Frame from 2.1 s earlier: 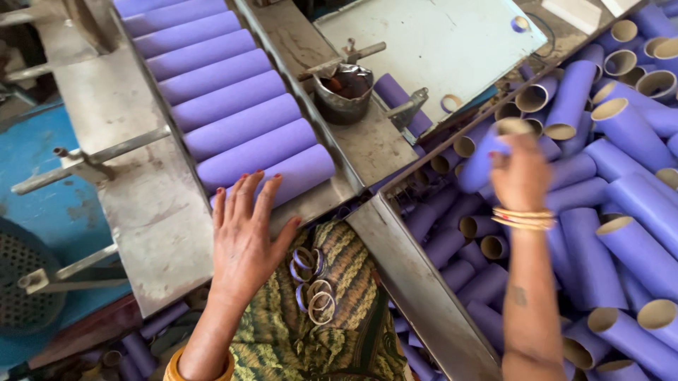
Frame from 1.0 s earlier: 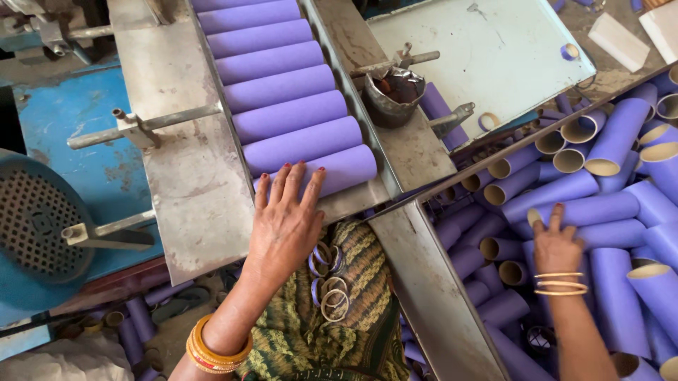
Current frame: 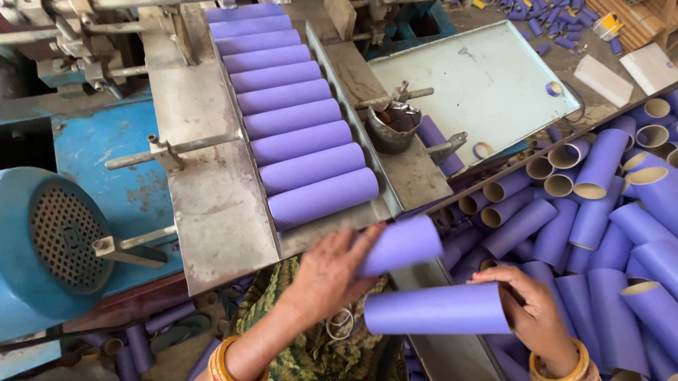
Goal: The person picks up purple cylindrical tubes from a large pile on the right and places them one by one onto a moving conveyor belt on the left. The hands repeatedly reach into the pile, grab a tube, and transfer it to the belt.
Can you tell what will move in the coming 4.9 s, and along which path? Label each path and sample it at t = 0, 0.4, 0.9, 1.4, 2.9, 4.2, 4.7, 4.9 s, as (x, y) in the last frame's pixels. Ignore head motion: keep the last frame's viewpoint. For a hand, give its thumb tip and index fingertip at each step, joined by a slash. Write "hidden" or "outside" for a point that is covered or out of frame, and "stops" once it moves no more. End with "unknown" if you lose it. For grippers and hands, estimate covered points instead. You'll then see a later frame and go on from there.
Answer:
purple cardboard tube: (387, 250) (294, 115) stops
purple cardboard tube: (436, 310) (438, 312) (379, 251) (338, 220) (303, 136) stops
purple cardboard tube: hidden hidden hidden (599, 291) (337, 219) (315, 178) stops
purple cardboard tube: hidden hidden hidden hidden (506, 272) (346, 222) (325, 202) (325, 185)
left hand: (374, 281)/(380, 226) (382, 272)/(383, 219) (353, 277)/(368, 228) (324, 240)/(335, 200) (322, 249)/(328, 203) (335, 245)/(339, 202) (320, 234)/(319, 193) (344, 244)/(343, 203)
right hand: (496, 294)/(481, 282) (500, 300)/(484, 289) (543, 294)/(563, 268) (577, 306)/(602, 276) (494, 290)/(529, 278) (474, 288)/(493, 263) (485, 323)/(497, 289) (516, 323)/(526, 305)

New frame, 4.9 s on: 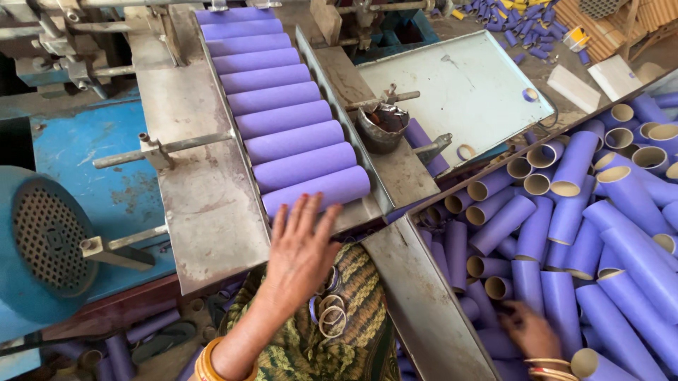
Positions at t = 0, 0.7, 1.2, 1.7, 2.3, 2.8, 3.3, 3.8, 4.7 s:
purple cardboard tube: hidden (404, 253) (328, 210) (299, 164) stops
purple cardboard tube: hidden hidden (496, 270) (500, 238) (327, 229) (309, 198) (297, 135) stops
purple cardboard tube: hidden hidden hidden hidden hidden (454, 270) (531, 285) (325, 220) (310, 158)
purple cardboard tube: hidden hidden hidden hidden hidden hidden (509, 299) (475, 280) (337, 245)
left hand: (335, 243)/(334, 203) (357, 279)/(369, 235) (308, 242)/(304, 200) (396, 300)/(410, 254) (311, 260)/(315, 209) (321, 244)/(317, 202) (423, 341)/(447, 282) (317, 246)/(327, 205) (328, 272)/(339, 218)
right hand: (501, 315)/(509, 298) (473, 234)/(480, 209) (453, 285)/(455, 256) (542, 263)/(547, 242) (427, 255)/(419, 229) (479, 276)/(476, 258) (553, 314)/(559, 309) (524, 300)/(530, 290) (521, 279)/(526, 249)

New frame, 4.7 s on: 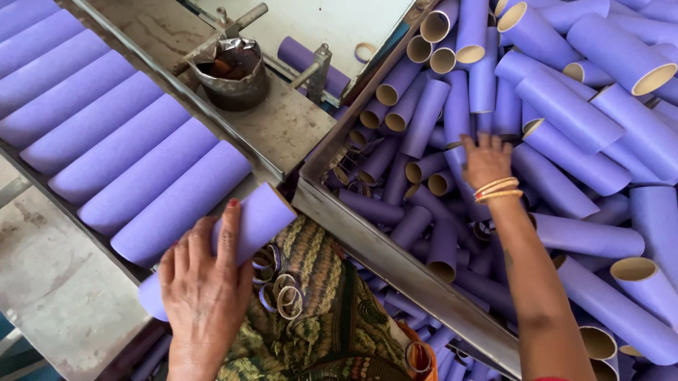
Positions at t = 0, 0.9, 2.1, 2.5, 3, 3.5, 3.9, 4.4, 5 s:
purple cardboard tube: (220, 251) (164, 183) (164, 183) (164, 183) (164, 183) (164, 183) (164, 183) hidden hidden
purple cardboard tube: (468, 180) (455, 161) (207, 195) stops
purple cardboard tube: hidden hidden (343, 278) (251, 253) (207, 227) (143, 159) stops
purple cardboard tube: hidden hidden hidden hidden (455, 173) (440, 214) (299, 230) (243, 212) (195, 196)
left hand: (251, 261)/(229, 204) (250, 247)/(219, 204) (325, 321)/(298, 246) (275, 275)/(253, 218) (230, 243)/(207, 195) (304, 277)/(266, 211) (271, 269)/(261, 204) unknown
right hand: (463, 167)/(461, 135) (494, 153)/(492, 145) (398, 312)/(400, 316) (419, 190)/(409, 170) (456, 178)/(460, 172) (438, 260)/(462, 248) (600, 202)/(659, 167) outside (478, 182)/(524, 165)

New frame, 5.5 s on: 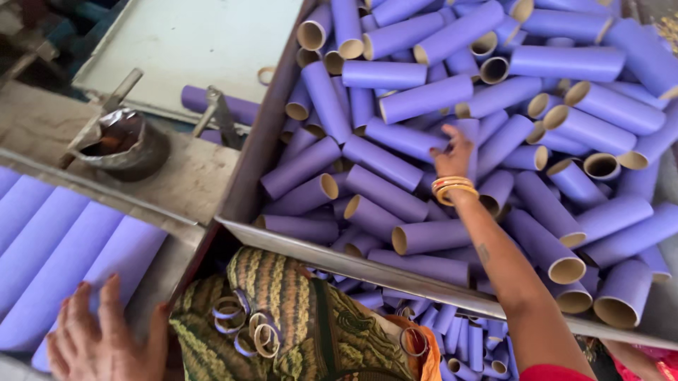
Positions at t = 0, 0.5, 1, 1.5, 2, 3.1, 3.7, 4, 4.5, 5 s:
purple cardboard tube: (104, 288) outside stops
purple cardboard tube: (463, 148) (239, 233) (110, 306) outside stops
purple cardboard tube: hidden hidden (354, 228) (335, 207) (202, 304) outside stops
purple cardboard tube: hidden hidden hidden (338, 162) (199, 220) (114, 310) (108, 306) outside stops
purple cardboard tube: hidden hidden hidden hidden hidden (290, 173) (319, 142) (252, 291) (139, 305) (128, 304)
left hand: (162, 311)/(113, 288) (268, 316)/(222, 280) (147, 328)/(89, 287) (220, 308)/(172, 275) (230, 317)/(189, 283) (177, 331)/(121, 293) (164, 327)/(111, 295) (251, 339)/(180, 292) (171, 343)/(107, 310) (157, 341)/(99, 308)
right hand: (428, 146)/(443, 122) (340, 227)/(316, 232) (342, 215)/(336, 189) (388, 179)/(385, 159) (347, 213)/(359, 205) (311, 202)/(302, 169) (351, 148)/(353, 100) (320, 267)/(288, 215) (313, 158)/(308, 124) (292, 158)/(274, 137)

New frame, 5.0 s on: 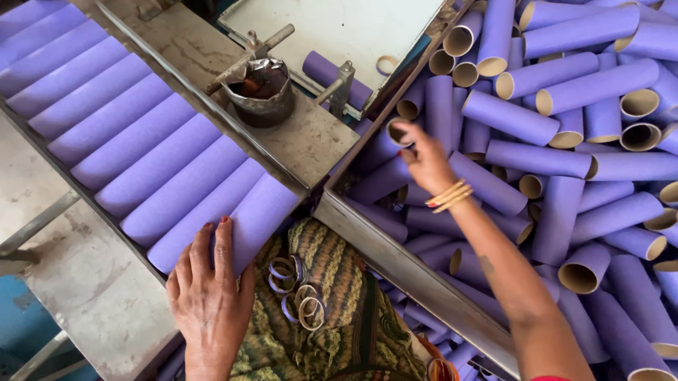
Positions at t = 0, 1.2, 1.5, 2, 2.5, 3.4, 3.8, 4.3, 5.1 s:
purple cardboard tube: (249, 228) (185, 215) stops
purple cardboard tube: (381, 146) (239, 245) (234, 244) (179, 199) stops
purple cardboard tube: hidden (380, 285) (355, 296) (330, 280) (245, 243) (205, 226) stops
purple cardboard tube: hidden hidden hidden hidden (434, 186) (336, 271) (245, 242) (246, 245) (200, 225)
purple cardboard tube: hidden hidden hidden hidden hidden (490, 198) (479, 188) (516, 159) (245, 248)
left hand: (248, 267)/(222, 219) (263, 256)/(249, 213) (266, 254)/(249, 215) (330, 323)/(310, 256) (258, 264)/(235, 224) (319, 313)/(294, 247) (252, 271)/(226, 227) (257, 265)/(229, 224) (249, 276)/(225, 227)
right hand: (404, 152)/(398, 126) (438, 251)/(431, 245) (405, 270)/(389, 273) (390, 202)/(380, 190) (436, 192)/(432, 183) (410, 247)/(410, 225) (457, 188)/(445, 173) (525, 181)/(544, 173) (399, 229)/(387, 199)

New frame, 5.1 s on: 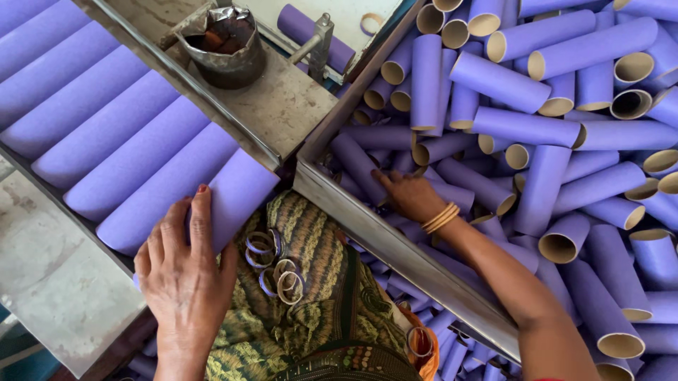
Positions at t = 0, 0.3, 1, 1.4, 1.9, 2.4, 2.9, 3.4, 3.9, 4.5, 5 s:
purple cardboard tube: (217, 212) (212, 212) (150, 188) stops
purple cardboard tube: (360, 167) (366, 171) (366, 279) (226, 217) (208, 209) (177, 207) (143, 195) stops
purple cardboard tube: hidden hidden hidden hidden (390, 141) (423, 108) (321, 231) (207, 212) (188, 206) (160, 193) (160, 193)
purple cardboard tube: hidden hidden hidden hidden (353, 118) (353, 118) (353, 118) (383, 132) (422, 124) (276, 221) (206, 208)
left hand: (227, 244)/(198, 191) (222, 239)/(196, 191) (323, 293)/(301, 240) (236, 245)/(206, 196) (217, 239)/(192, 192) (235, 236)/(195, 193) (303, 266)/(281, 217) (215, 245)/(182, 197) (230, 238)/(186, 197) (264, 261)/(231, 210) (209, 245)/(173, 202)
right hand: (386, 199)/(375, 168) (391, 179)/(385, 163) (443, 229)/(417, 215) (395, 181)/(392, 155) (397, 167)/(396, 130) (424, 128)/(444, 87) (385, 225)/(368, 169) (376, 177)/(369, 158) (468, 119)/(451, 102) (391, 165)/(378, 153) (383, 187)/(377, 181)

